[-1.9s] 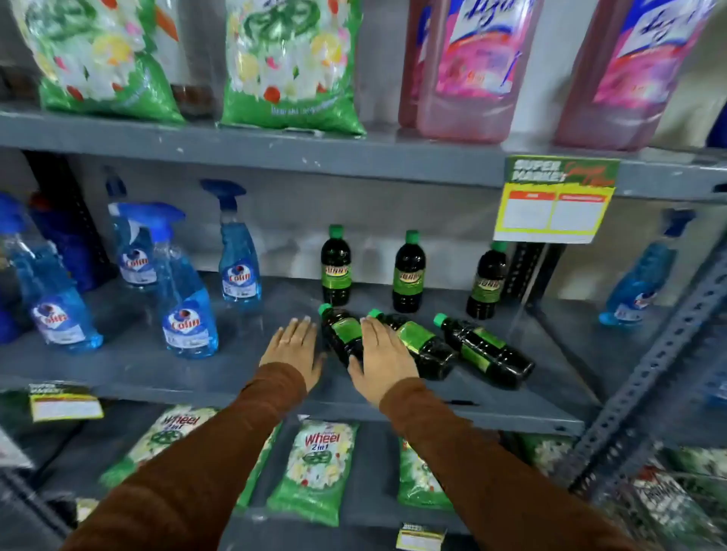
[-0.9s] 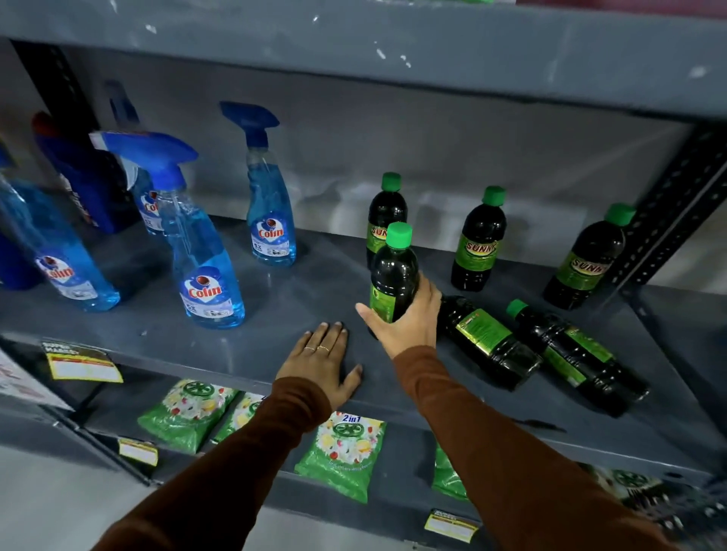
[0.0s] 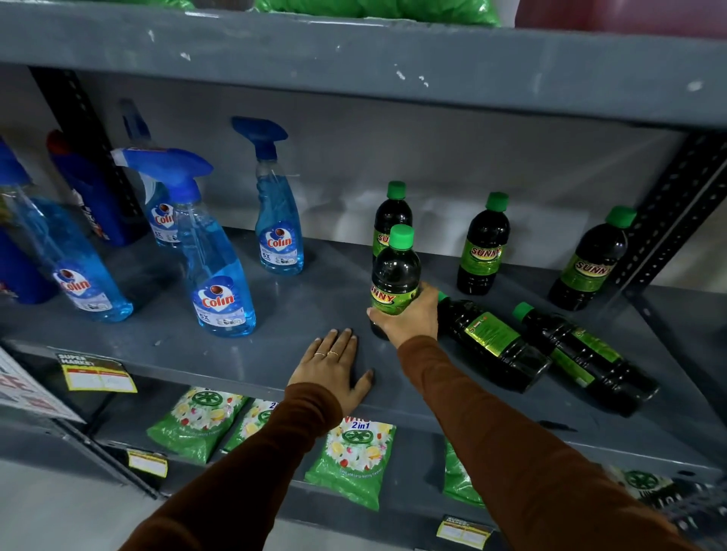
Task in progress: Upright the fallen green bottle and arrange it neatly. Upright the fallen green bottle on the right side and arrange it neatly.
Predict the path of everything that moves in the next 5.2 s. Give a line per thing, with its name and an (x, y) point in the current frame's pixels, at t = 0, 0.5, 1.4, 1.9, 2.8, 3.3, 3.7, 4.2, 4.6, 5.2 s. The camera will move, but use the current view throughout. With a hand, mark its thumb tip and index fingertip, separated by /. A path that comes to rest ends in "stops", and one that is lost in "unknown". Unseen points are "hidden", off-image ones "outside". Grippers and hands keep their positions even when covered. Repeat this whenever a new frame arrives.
dark Sunny bottle with green cap: (395, 282) (386, 310) (382, 336) stops
dark Sunny bottle with green cap: (493, 342) (493, 342) (477, 332) (492, 306) (489, 306) (492, 311) (503, 347) (512, 360) stops
dark Sunny bottle with green cap: (586, 359) (586, 359) (586, 359) (586, 359) (586, 359) (586, 359) (586, 359) (586, 359) (565, 338) (608, 331)
left hand: (375, 370)/(355, 327) (367, 413)/(347, 341) (374, 424)/(348, 345) (376, 423)/(348, 346) (375, 420)/(348, 342) (371, 402)/(344, 341) (369, 406)/(347, 347) (369, 409)/(348, 349) (387, 417)/(349, 345) (371, 408)/(348, 347)
right hand: (368, 316)/(409, 290) (369, 351)/(391, 320) (481, 388)/(503, 342) (464, 346)/(501, 323) (460, 332)/(515, 313) (465, 357)/(496, 322) (475, 402)/(499, 360) (530, 396)/(551, 339) (567, 367)/(601, 332) (564, 357)/(645, 354)

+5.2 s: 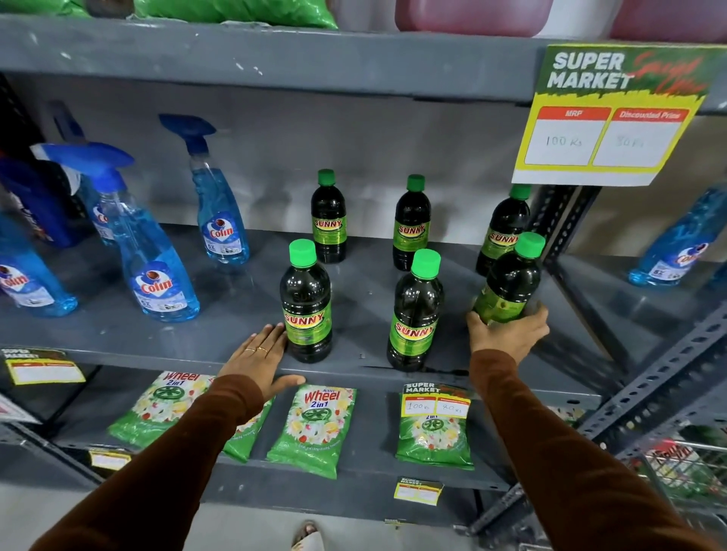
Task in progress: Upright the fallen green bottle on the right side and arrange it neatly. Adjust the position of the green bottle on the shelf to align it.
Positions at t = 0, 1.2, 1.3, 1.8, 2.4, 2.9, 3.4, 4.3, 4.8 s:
dark Sunny bottle with green cap: (416, 312) (416, 312) (416, 312) (416, 312) (416, 312) (416, 312) (427, 310) stops
dark Sunny bottle with green cap: (508, 287) (528, 317) (531, 317) (531, 327) (531, 327) (531, 327) (531, 327) (526, 322) (545, 321)
left hand: (308, 372)/(287, 321) (303, 370)/(284, 321) (304, 370)/(286, 320) (266, 309)/(308, 315) (253, 314)/(297, 323) (367, 342)/(354, 319) (389, 328)/(415, 329) (476, 316)/(483, 333) (490, 316)/(498, 331)
right hand: (474, 313)/(539, 304) (488, 352)/(529, 338) (487, 351)/(531, 336) (329, 352)/(349, 325) (314, 320)/(328, 315) (428, 334)/(421, 327) (454, 328)/(429, 315) (573, 342)/(537, 333) (592, 344)/(552, 337)

